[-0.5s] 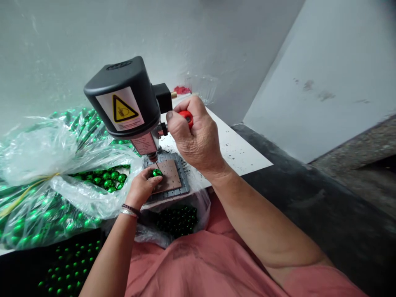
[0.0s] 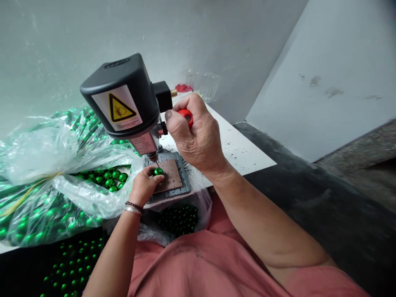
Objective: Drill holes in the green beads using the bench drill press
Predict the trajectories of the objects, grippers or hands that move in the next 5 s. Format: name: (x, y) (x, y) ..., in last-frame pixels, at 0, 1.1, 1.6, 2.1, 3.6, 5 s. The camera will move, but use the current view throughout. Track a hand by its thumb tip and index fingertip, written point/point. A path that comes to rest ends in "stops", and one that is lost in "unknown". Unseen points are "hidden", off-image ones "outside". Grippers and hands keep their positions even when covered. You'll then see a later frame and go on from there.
drill press feed lever with red knob: (184, 118) (183, 112) (185, 121) (188, 144) (185, 115) (182, 106)
shiny green bead: (158, 172) (161, 171) (161, 172) hidden (167, 215) hidden
right hand: (168, 110)/(174, 119) (165, 104)/(175, 115) (167, 116)/(175, 123) (173, 135)/(181, 145) (166, 105)/(177, 120) (161, 95)/(177, 111)

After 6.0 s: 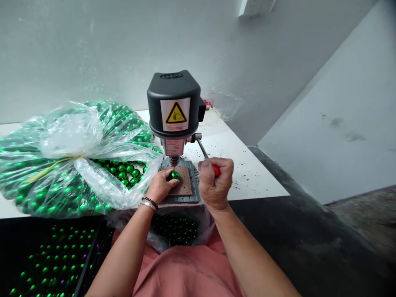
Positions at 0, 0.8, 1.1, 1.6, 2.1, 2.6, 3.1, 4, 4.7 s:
drill press feed lever with red knob: (215, 171) (227, 114) (228, 118) (226, 122) (227, 123) (227, 126) (227, 128) (228, 119) (224, 100)
shiny green bead: hidden hidden hidden hidden (127, 162) (170, 187) (161, 177) (170, 172) (175, 174)
shiny green bead: hidden hidden hidden hidden (124, 175) (163, 201) (156, 193) hidden hidden
left hand: (178, 180)/(179, 174) (136, 163)/(139, 158) (140, 174)/(140, 166) (139, 174)/(140, 163) (130, 165)/(130, 155) (169, 192)/(169, 178) (165, 181)/(158, 172) (173, 177)/(170, 169) (178, 179)/(174, 169)
right hand: (204, 163)/(207, 162) (210, 103)/(216, 118) (210, 107)/(216, 120) (211, 109)/(216, 123) (212, 112)/(217, 125) (212, 114)/(217, 126) (214, 114)/(215, 128) (215, 106)/(219, 123) (205, 89)/(221, 107)

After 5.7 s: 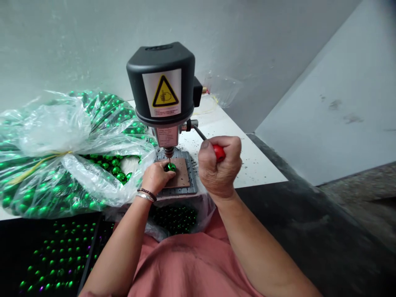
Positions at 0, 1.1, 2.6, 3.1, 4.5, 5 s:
drill press feed lever with red knob: (218, 153) (224, 100) (216, 68) (226, 91) (225, 97) (224, 91)
shiny green bead: (171, 168) (172, 222) hidden hidden hidden hidden
left hand: (173, 173)/(172, 165) (170, 184)/(169, 181) (171, 171)/(170, 163) (174, 172)/(171, 161) (172, 174)/(171, 166) (117, 159)/(124, 154)
right hand: (204, 146)/(206, 147) (207, 90)/(213, 105) (196, 60)/(213, 78) (204, 81)/(217, 97) (205, 89)/(212, 104) (205, 78)/(211, 95)

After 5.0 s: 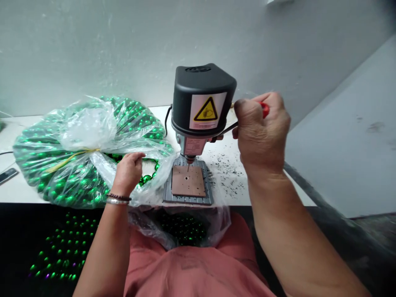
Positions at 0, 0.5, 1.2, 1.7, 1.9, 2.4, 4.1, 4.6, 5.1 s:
drill press feed lever with red knob: (262, 111) (263, 115) (264, 120) (265, 121) (264, 122) (264, 121) (252, 160) (241, 173) (261, 104)
shiny green bead: hidden hidden (179, 175) (179, 179) (176, 181) (180, 175) (187, 176) (187, 176) (189, 195)
left hand: (140, 161)/(145, 157) (153, 166)/(151, 162) (181, 175)/(180, 171) (182, 182)/(178, 173) (178, 186)/(177, 175) (185, 177)/(179, 172) (189, 181)/(188, 176) (189, 181)/(188, 177) (190, 202)/(190, 185)
right hand: (244, 98)/(246, 112) (243, 104)/(248, 118) (247, 106)/(250, 120) (248, 108)/(251, 122) (247, 108)/(250, 121) (248, 108)/(247, 121) (236, 150)/(242, 154) (228, 167)/(232, 166) (243, 90)/(250, 108)

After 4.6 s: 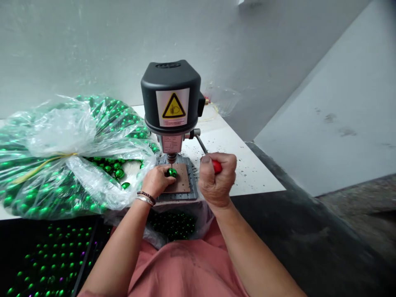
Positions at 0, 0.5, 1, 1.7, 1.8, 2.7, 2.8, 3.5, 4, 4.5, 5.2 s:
drill press feed lever with red knob: (215, 167) (227, 99) (227, 100) (228, 103) (228, 104) (227, 136) (226, 141) (221, 158) (228, 116) (227, 118) (228, 123)
shiny green bead: (172, 173) (174, 192) hidden hidden hidden hidden hidden hidden hidden hidden hidden
shiny green bead: hidden (158, 191) (163, 175) (171, 174) (171, 174) (173, 173) (173, 173) (172, 173) (170, 175) (168, 247) hidden
left hand: (174, 178)/(173, 174) (174, 199)/(174, 182) (166, 180)/(161, 170) (171, 180)/(168, 172) (171, 179)/(170, 170) (174, 178)/(174, 166) (174, 178)/(174, 166) (174, 178)/(175, 167) (172, 179)/(171, 168) (126, 164)/(130, 158) (143, 180)/(146, 167)
right hand: (204, 162)/(207, 160) (209, 87)/(217, 104) (208, 92)/(218, 108) (210, 92)/(219, 110) (209, 94)/(219, 110) (209, 127)/(217, 134) (209, 132)/(217, 138) (207, 151)/(211, 152) (210, 109)/(216, 122) (209, 107)/(217, 118) (209, 112)/(217, 122)

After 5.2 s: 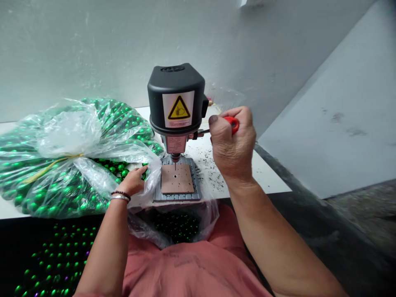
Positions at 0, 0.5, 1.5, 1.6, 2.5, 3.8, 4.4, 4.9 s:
drill press feed lever with red knob: (231, 125) (230, 127) (230, 130) (231, 130) (231, 132) (231, 136) (230, 139) (227, 153)
shiny green bead: hidden hidden (163, 178) (166, 178) (170, 176) (177, 174) stops
left hand: (147, 181)/(150, 168) (139, 183)/(145, 173) (165, 182)/(163, 172) (167, 181)/(166, 171) (173, 179)/(168, 170) (181, 179)/(175, 175) stops
right hand: (212, 114)/(220, 123) (213, 118)/(219, 126) (212, 121)/(218, 127) (213, 121)/(219, 127) (214, 124)/(217, 129) (214, 128)/(220, 134) (212, 131)/(219, 136) (211, 144)/(218, 151)

